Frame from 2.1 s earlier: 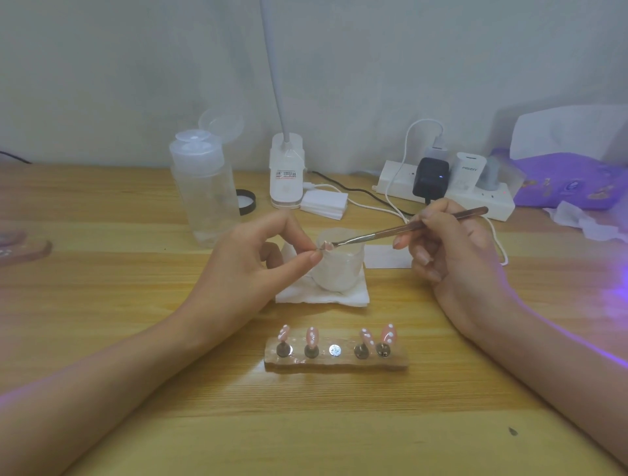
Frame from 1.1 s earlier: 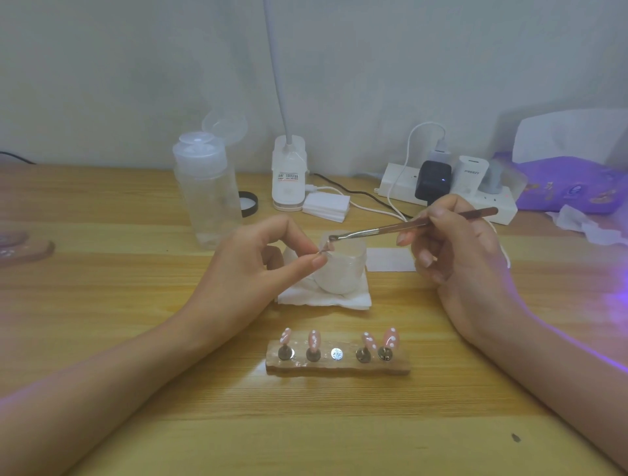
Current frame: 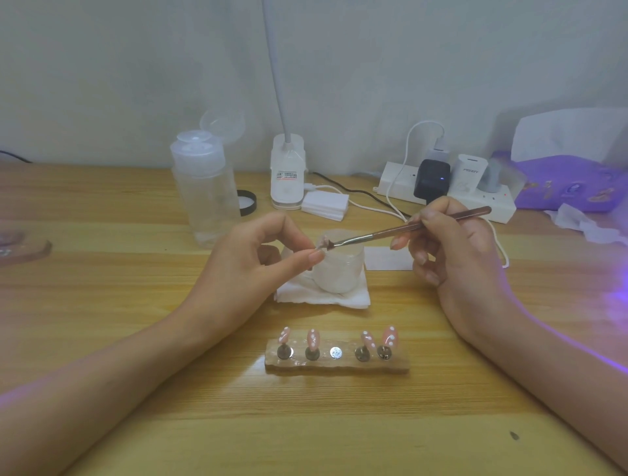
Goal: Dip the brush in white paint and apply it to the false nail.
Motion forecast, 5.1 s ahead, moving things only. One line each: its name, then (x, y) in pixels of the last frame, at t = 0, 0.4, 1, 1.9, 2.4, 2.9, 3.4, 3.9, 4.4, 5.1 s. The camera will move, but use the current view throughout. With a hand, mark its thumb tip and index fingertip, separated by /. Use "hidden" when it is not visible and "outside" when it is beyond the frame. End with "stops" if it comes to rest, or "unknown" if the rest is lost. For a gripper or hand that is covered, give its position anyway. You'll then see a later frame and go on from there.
brown-handled nail brush: (409, 228) (409, 224) (446, 220) (461, 227) (408, 226) (413, 228) (405, 229) (411, 227) (402, 229) (409, 229)
right hand: (422, 211)/(422, 224) (424, 207)/(425, 222) (451, 205)/(458, 220) (466, 221)/(463, 224) (426, 200)/(432, 224) (427, 204)/(439, 226) (421, 203)/(430, 227) (427, 204)/(433, 225) (424, 204)/(425, 227) (421, 206)/(430, 228)

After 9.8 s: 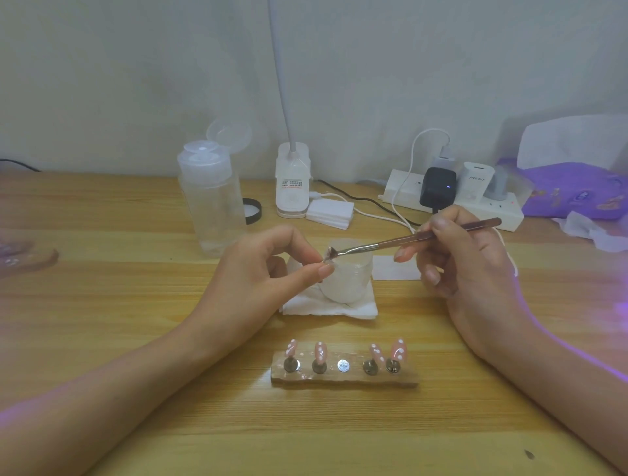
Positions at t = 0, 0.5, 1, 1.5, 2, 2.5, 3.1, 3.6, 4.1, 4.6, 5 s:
brown-handled nail brush: (415, 238) (420, 240) (422, 239) (426, 233) (415, 238) (425, 240) (435, 237) (431, 239) (431, 238) (419, 222) (408, 231)
pink false nail with white pattern: (331, 254) (331, 255) (333, 255) (334, 259) (334, 258) (333, 256) (405, 375) (354, 357) (358, 364) stops
pink false nail with white pattern: (376, 353) (376, 353) (376, 353) (376, 353) (376, 353) (376, 353) (376, 353) (376, 353) (380, 355) (329, 201) (310, 202)
magnetic nail holder bar: (344, 371) (344, 371) (344, 371) (344, 371) (344, 371) (344, 371) (344, 371) (344, 371) (346, 370) (351, 383) (351, 383)
left hand: (330, 266)/(315, 270) (331, 266)/(313, 272) (331, 267)/(313, 273) (330, 266)/(314, 273) (331, 266)/(315, 270) (329, 264)/(315, 270) (408, 382)/(398, 371) (364, 366)/(363, 363) (392, 366)/(387, 361) (354, 211)/(346, 216) (317, 210)/(314, 213)
right hand: (435, 217)/(431, 235) (436, 217)/(436, 236) (439, 216)/(441, 236) (444, 208)/(445, 232) (435, 212)/(433, 235) (439, 216)/(440, 236) (445, 212)/(449, 233) (443, 214)/(443, 234) (447, 213)/(446, 233) (416, 198)/(422, 224) (391, 215)/(395, 238)

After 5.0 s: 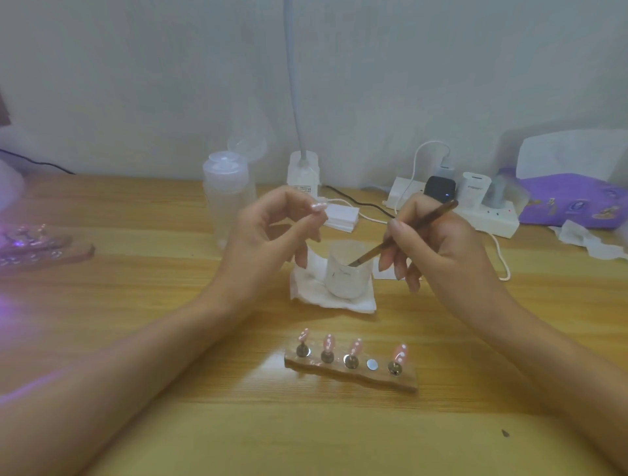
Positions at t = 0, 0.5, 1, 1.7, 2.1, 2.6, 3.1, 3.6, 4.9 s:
brown-handled nail brush: (404, 235) (427, 237) (419, 235) (417, 235) (412, 238) (419, 236) (413, 239) (411, 237) (417, 235)
pink false nail with white pattern: (318, 207) (324, 240) (333, 251) stops
left hand: (324, 214)/(321, 217) (329, 246)/(326, 245) (323, 258)/(320, 262) (325, 259)/(319, 262) (322, 259)/(317, 261) (323, 259)/(318, 260) (323, 259)/(318, 260) (321, 258)/(318, 257) (326, 260)/(317, 264)
right hand: (389, 221)/(393, 241) (439, 216)/(439, 233) (435, 214)/(430, 233) (431, 215)/(428, 232) (428, 217)/(423, 236) (433, 216)/(429, 233) (426, 216)/(422, 235) (430, 212)/(426, 234) (433, 217)/(429, 233)

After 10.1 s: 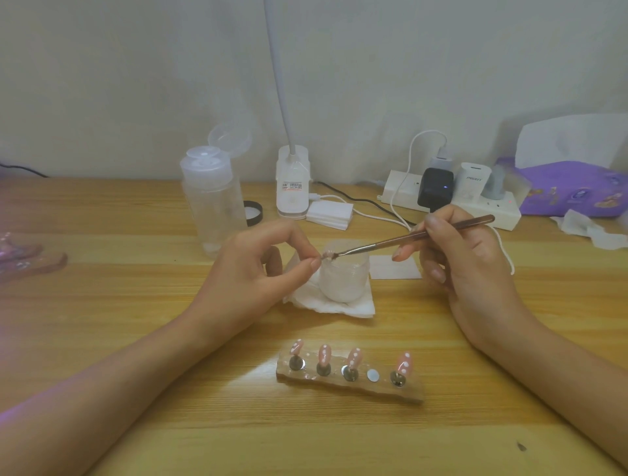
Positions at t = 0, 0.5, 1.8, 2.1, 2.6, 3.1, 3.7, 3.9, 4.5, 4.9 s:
pink false nail with white pattern: (327, 255) (329, 255) (328, 254) (329, 255) (329, 255) (328, 255) (328, 254) (328, 258) (416, 363) (389, 380)
left hand: (318, 263)/(308, 266) (320, 263)/(310, 267) (320, 260)/(312, 264) (320, 261)/(311, 264) (321, 261)/(313, 263) (320, 263)/(309, 267) (325, 266)/(312, 266) (326, 268)/(313, 267) (424, 367)/(418, 366) (403, 384)/(397, 391)
right hand: (427, 211)/(422, 232) (424, 212)/(420, 233) (435, 207)/(430, 229) (427, 210)/(430, 233) (434, 205)/(431, 230) (432, 212)/(432, 233) (430, 209)/(429, 234) (430, 213)/(429, 233) (437, 211)/(439, 232) (435, 209)/(439, 231)

